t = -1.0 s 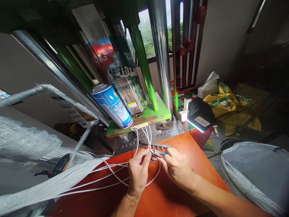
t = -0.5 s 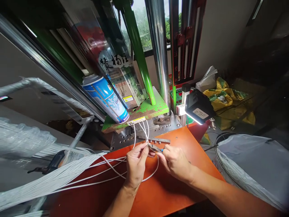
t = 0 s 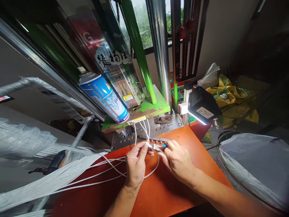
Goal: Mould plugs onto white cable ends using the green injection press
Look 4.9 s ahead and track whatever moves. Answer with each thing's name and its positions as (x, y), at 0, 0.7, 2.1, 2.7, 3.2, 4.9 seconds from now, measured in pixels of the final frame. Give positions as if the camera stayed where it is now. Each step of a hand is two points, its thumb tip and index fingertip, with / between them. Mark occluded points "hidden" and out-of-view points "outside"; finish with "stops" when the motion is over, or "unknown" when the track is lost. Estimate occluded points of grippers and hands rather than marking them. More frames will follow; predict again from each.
blue-handled cutting pliers: (160, 147) (160, 150) (166, 154) (169, 166) (173, 175) (181, 185)
single white cable: (148, 145) (149, 147) (152, 151) (156, 165) (159, 174) (166, 184)
left hand: (147, 146)/(148, 144) (146, 146)/(149, 148) (150, 152)/(154, 151) (156, 167)/(158, 163) (160, 179)/(158, 169) (164, 192)/(162, 186)
right hand: (160, 152)/(166, 157) (161, 153)/(167, 160) (167, 160)/(174, 167) (171, 171)/(179, 176) (175, 183)/(181, 189) (181, 190)/(192, 196)

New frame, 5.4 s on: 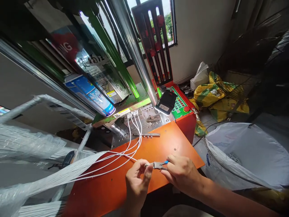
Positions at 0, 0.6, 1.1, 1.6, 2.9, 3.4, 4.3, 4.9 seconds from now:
blue-handled cutting pliers: (161, 165) (159, 175) (160, 168) (159, 174) (158, 167) (159, 163) (158, 162) (155, 165)
single white cable: (145, 165) (144, 168) (148, 167) (147, 165) (147, 160) stops
left hand: (151, 164)/(151, 169) (146, 166)/(148, 180) (146, 165)/(152, 167) (147, 162)/(149, 174) (148, 157)/(150, 168) (146, 153)/(146, 164) (144, 155)/(149, 164) (146, 156)/(147, 166)
right hand: (162, 168)/(169, 172) (163, 177)/(172, 196) (163, 173)/(167, 178) (160, 173)/(174, 196) (158, 168)/(172, 188) (160, 166)/(166, 171) (159, 166)/(164, 171) (156, 165)/(168, 187)

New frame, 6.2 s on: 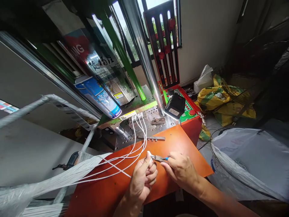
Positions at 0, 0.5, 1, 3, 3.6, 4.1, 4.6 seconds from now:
blue-handled cutting pliers: (162, 159) (225, 135) (232, 148) hidden (144, 120) (170, 137) (170, 137)
single white cable: (149, 157) (137, 167) (157, 159) (101, 163) stops
bunch of three white cables: (140, 126) (140, 126) (140, 126) (134, 124) (137, 127) (133, 144) (145, 141)
left hand: (152, 152)/(150, 166) (136, 163)/(143, 167) (157, 158)/(159, 160) (134, 121)/(137, 123) (135, 127)/(139, 132) (129, 151)/(137, 153) (142, 148)/(148, 154)
right hand: (162, 163)/(168, 169) (230, 139)/(235, 147) (222, 155)/(225, 163) (145, 110)/(145, 111) (147, 109)/(148, 111) (167, 123)/(168, 127) (142, 144)/(136, 131)

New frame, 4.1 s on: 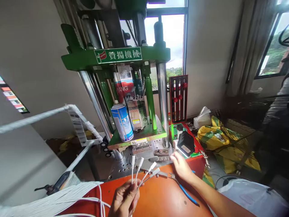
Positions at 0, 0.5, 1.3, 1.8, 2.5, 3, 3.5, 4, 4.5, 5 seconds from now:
single white cable: (101, 199) (101, 199) (101, 199) (101, 199) (146, 201) (155, 202) (150, 212) (139, 184) (142, 175) (143, 175)
bunch of three white cables: (140, 175) (155, 173) (144, 168) (102, 163) hidden hidden hidden hidden hidden hidden
metal connector holder bar: (158, 173) (158, 173) (158, 173) (158, 173) (158, 173) (158, 173) (158, 173) (148, 168) (147, 166) (147, 166)
metal connector holder bar: (159, 159) (155, 163) stops
white branched plastic sprue: hidden hidden hidden hidden (158, 184) (171, 198) stops
left hand: (137, 183)/(141, 187) (150, 182)/(152, 193) (144, 175)/(146, 185) (104, 162)/(102, 162) (145, 207)/(148, 216) (152, 213)/outside outside (143, 178)/(145, 184) (145, 172)/(147, 178) (146, 172)/(149, 178)
right hand: (172, 157)/(172, 161) (154, 177)/(146, 160) (142, 160)/(136, 160) (141, 143)/(143, 142) (158, 181)/(153, 179) (152, 203)/(152, 211) (150, 212)/outside (163, 174)/(161, 175) (163, 173)/(158, 175) (164, 174)/(158, 173)

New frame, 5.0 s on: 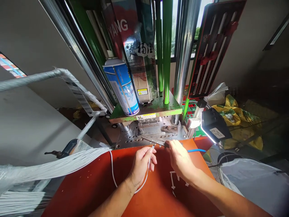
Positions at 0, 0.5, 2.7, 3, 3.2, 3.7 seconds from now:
blue-handled cutting pliers: (193, 151) (193, 151) (193, 151) (193, 151) (193, 151) (195, 161)
single white cable: (151, 151) (149, 151) (144, 153) (146, 151) (148, 132) (148, 132)
metal connector holder bar: (154, 142) (150, 142) hidden hidden (148, 123) (148, 123)
left hand: (153, 148)/(156, 153) (154, 147)/(155, 154) (149, 129)/(150, 127) (149, 128)/(149, 125) (151, 142)/(151, 135) (173, 179)/(175, 186)
right hand: (172, 151)/(166, 149) (167, 148)/(162, 150) (151, 125)/(152, 124) (151, 124)/(152, 123) (160, 128)/(158, 123) (200, 167)/(200, 170)

